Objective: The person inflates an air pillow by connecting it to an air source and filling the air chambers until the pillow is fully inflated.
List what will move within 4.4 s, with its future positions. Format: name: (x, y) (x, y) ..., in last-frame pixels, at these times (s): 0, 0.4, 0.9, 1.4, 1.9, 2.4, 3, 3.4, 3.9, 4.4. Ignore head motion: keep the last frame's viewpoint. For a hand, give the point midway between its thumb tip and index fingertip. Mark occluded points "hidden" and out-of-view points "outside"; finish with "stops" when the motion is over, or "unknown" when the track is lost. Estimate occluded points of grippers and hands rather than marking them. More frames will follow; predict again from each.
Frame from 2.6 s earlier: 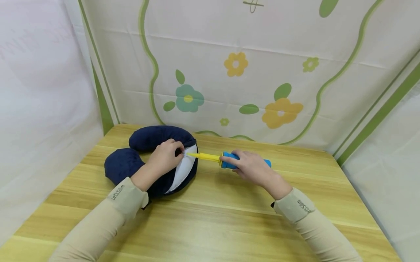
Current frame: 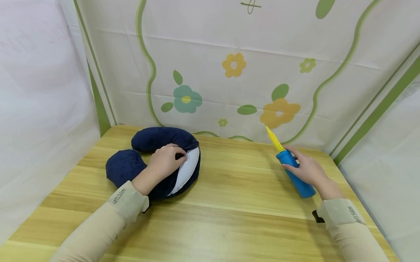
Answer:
blue and yellow hand air pump: (292, 167) (297, 174) (300, 178) stops
right hand: (285, 156) (292, 162) (293, 167) (295, 166) (298, 163) (301, 151) (259, 144) (215, 154) (193, 158) (193, 153)

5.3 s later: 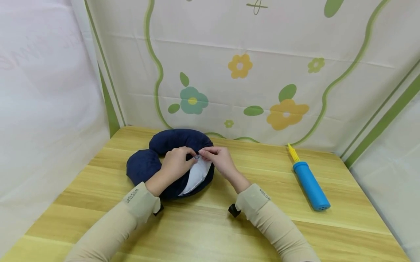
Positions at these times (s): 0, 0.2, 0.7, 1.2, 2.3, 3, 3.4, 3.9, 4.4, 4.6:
left hand: (196, 159) (198, 161) (198, 161) (200, 162) (201, 161) (197, 157) (197, 157) (205, 158) (210, 169) (210, 165)
right hand: (200, 152) (200, 155) (199, 159) (200, 160) (202, 161) (203, 161) (203, 161) (211, 157) (221, 153) (222, 151)

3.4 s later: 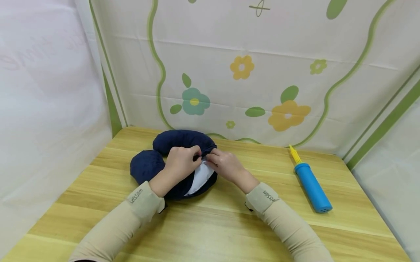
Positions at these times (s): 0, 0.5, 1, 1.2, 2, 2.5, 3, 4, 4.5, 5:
left hand: (199, 158) (207, 159) (212, 170) (211, 166) (211, 170) unknown
right hand: (205, 161) (213, 157) (223, 153) (224, 152) (218, 150) (221, 151) (223, 155) (223, 167) (222, 174) (219, 178)

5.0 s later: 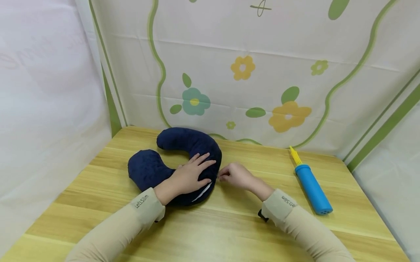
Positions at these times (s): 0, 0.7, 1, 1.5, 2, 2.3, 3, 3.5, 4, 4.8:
navy U-shaped neck pillow: (181, 166) (185, 165) (185, 164) (185, 165) (185, 165) (184, 166) (189, 165) (187, 165) (191, 165) (197, 164)
right hand: (219, 179) (227, 164) (229, 165) (229, 172) (224, 185) (225, 184) (233, 174) (227, 189) (232, 185) (241, 176)

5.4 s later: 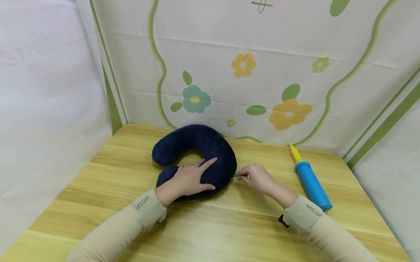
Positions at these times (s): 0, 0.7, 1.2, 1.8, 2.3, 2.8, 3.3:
navy U-shaped neck pillow: (196, 162) (197, 164) (202, 164) (210, 163) (211, 161) (215, 161) (222, 164)
left hand: (216, 174) (224, 171) (232, 168) (224, 158) (192, 149) (198, 155) (204, 161)
right hand: (237, 178) (238, 171) (238, 163) (240, 158) (239, 157) (243, 155) (251, 156)

